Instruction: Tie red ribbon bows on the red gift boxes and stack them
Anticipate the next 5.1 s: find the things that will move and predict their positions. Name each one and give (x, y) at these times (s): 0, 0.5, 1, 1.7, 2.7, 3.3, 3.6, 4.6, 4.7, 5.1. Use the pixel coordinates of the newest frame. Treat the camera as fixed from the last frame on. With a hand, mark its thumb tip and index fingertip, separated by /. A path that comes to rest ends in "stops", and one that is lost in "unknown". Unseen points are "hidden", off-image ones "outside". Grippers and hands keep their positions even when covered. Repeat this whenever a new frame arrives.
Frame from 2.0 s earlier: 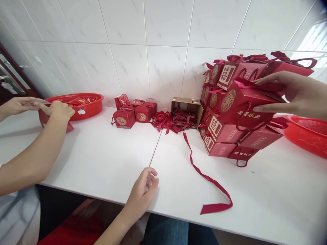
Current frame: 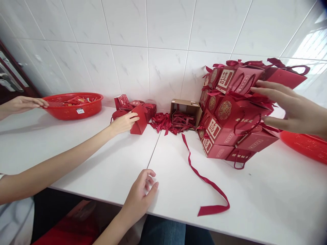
plain red folded box: (138, 120) (138, 120) (141, 115) (161, 131) (156, 129) (156, 135) (175, 140) (176, 132) stops
dark red strip with cloud-shaped tip: hidden hidden hidden hidden hidden (180, 127) (200, 127) (208, 126) (207, 126) (209, 136)
left hand: (157, 182)/(155, 178) (146, 160)/(143, 158) (138, 109)/(135, 111) (153, 132)/(150, 125) (158, 138)/(162, 134) (154, 131)/(156, 129) (175, 126)/(177, 127) (198, 122)/(198, 126) (198, 122)/(201, 126) (206, 128)/(205, 133)
right hand: (260, 114)/(252, 90) (175, 187)/(167, 176) (170, 173)/(165, 166) (167, 129)/(169, 127) (186, 114)/(189, 115) (179, 117)/(179, 117) (198, 118)/(196, 119) (204, 130)/(205, 121) (206, 131)/(206, 123) (210, 139)/(207, 132)

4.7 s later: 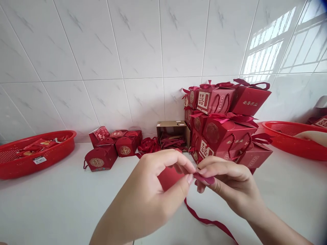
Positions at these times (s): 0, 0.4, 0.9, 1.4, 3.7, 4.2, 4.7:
red box with floral pattern: (100, 135) (100, 135) (100, 135) (100, 135) (102, 136) (104, 115) (161, 173)
dark red strip with cloud-shaped tip: (204, 179) (211, 198) (207, 217) (210, 205) hidden hidden (180, 220)
left hand: (191, 173)/(196, 179) (204, 183)/(205, 188) (198, 202)/(207, 211) (203, 197)/(208, 204) (104, 131)/(104, 131) (101, 115)/(95, 107) (152, 170)/(154, 158)
right hand: (205, 182)/(203, 178) (213, 197)/(208, 201) (211, 218)/(203, 221) (210, 205)/(207, 204) unknown

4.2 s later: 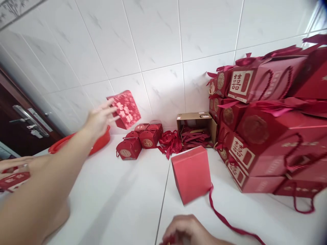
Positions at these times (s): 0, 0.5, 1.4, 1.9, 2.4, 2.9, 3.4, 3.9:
plain red folded box: (192, 175) (192, 175) (173, 185) outside outside outside outside outside
red box with floral pattern: (125, 110) (182, 171) hidden hidden hidden hidden hidden hidden
dark red strip with cloud-shaped tip: hidden (204, 217) (215, 181) stops
left hand: (122, 110)/(117, 102) (173, 167)/(175, 153) (166, 174)/(165, 169) outside/(245, 208) outside outside/(300, 195) outside/(279, 189) (326, 235)/(281, 193)

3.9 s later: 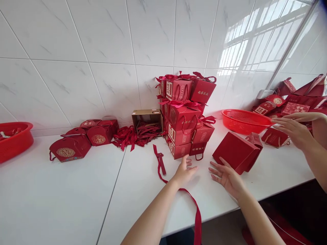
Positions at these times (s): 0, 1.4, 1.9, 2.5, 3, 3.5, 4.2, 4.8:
long red satin ribbon: (186, 191) (172, 181) (169, 169) (164, 151) (177, 171) (178, 178) (180, 177) (182, 177)
red gift box with rounded flaps and cord handles: (70, 148) (70, 148) (70, 148) (90, 148) (146, 167) (150, 177) (155, 182) (155, 182)
left hand: (198, 166)/(189, 155) (144, 175)/(150, 176) (86, 160)/(71, 159) (99, 156)/(75, 150) (139, 186)/(137, 161) (142, 195)/(145, 163) (141, 165)/(150, 159) (150, 157)/(155, 156)
right hand: (215, 166)/(219, 157) (200, 177)/(205, 188) unknown

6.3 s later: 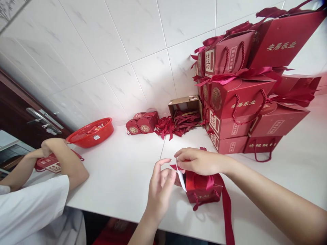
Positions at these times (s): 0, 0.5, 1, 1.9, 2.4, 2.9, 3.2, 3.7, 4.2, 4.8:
long red satin ribbon: (215, 180) (202, 162) (199, 188) (187, 188) (187, 189) (187, 188) (187, 188) (191, 187) (190, 186) (182, 188)
red gift box with rounded flaps and cord handles: (202, 186) (199, 181) (189, 196) (193, 198) stops
left hand: (173, 169)/(172, 164) (149, 173)/(146, 175) (176, 183)/(173, 184) (164, 181)/(149, 195) (166, 183)/(151, 195) (164, 181)/(149, 194) (166, 182)/(150, 193) (158, 187)/(152, 194) (154, 191)/(156, 181) (111, 173)/(131, 175)
right hand: (180, 164)/(186, 176) (207, 158)/(203, 156) (201, 195)/(209, 190) (226, 181)/(234, 198) (219, 189)/(217, 183) (212, 192)/(216, 187) (222, 182)/(219, 188) (223, 191)/(224, 173) (227, 189)/(217, 200) (248, 171)/(250, 178)

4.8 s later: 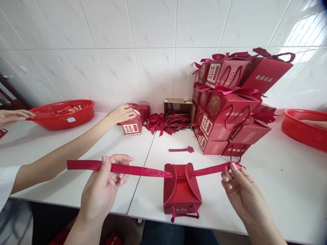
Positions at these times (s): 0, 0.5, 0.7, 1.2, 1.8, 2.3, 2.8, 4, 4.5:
long red satin ribbon: (180, 176) (183, 179) (187, 180) (189, 183) (187, 154) (184, 155) (183, 179) stops
left hand: (109, 155)/(127, 161) (160, 130)/(155, 121) (184, 129)/(172, 131) (187, 112)/(190, 139) (184, 147)/(178, 158) (147, 168)/(148, 154) (137, 189)/(133, 193) (176, 180)/(168, 182) (157, 186)/(157, 188)
right hand: (231, 166)/(231, 171) (229, 135)/(229, 138) (218, 124)/(214, 135) (209, 118)/(202, 129) (199, 150)/(187, 154) (230, 150)/(221, 146) (231, 170)/(229, 159) (199, 181)/(195, 164) (213, 182)/(218, 193)

